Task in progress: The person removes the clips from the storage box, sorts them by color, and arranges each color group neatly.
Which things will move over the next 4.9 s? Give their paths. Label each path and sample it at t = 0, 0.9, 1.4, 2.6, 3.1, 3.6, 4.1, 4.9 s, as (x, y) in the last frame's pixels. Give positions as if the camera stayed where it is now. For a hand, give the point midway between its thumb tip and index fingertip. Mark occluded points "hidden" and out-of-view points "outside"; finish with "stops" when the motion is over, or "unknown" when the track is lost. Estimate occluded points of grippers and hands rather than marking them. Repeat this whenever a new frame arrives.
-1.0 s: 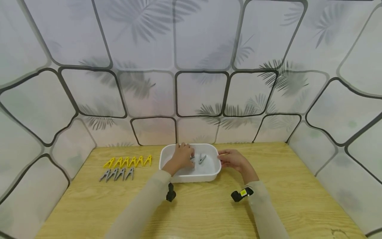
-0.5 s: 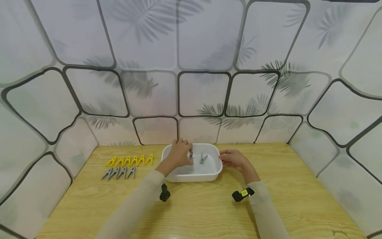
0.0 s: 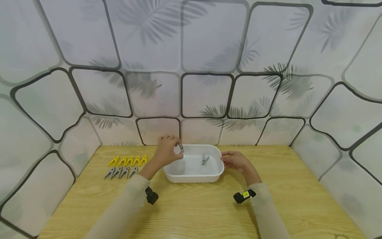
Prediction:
gray clothespin: (181, 148) (145, 151) (140, 159) (141, 169) stops
left hand: (181, 149) (144, 153) (139, 161) (139, 172) (139, 174) stops

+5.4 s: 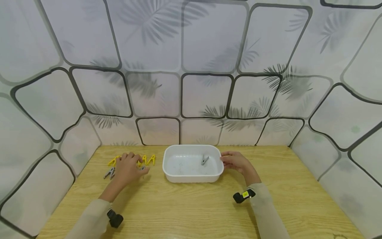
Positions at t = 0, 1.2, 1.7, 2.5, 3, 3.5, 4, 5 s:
left hand: (145, 166) (194, 151) (204, 156) (204, 160) (204, 161) (206, 161) (209, 164) (208, 160)

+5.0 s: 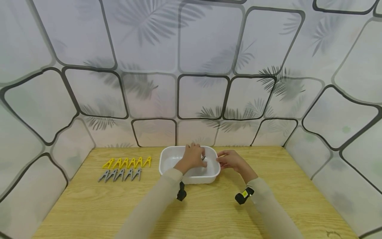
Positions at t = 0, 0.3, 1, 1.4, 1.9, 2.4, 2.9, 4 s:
gray clothespin: (204, 158) (202, 157) (189, 145) (172, 141) (149, 145) (144, 159) (143, 165) (144, 174)
left hand: (204, 161) (202, 160) (190, 148) (171, 142) (149, 146) (144, 160) (144, 167) (142, 177)

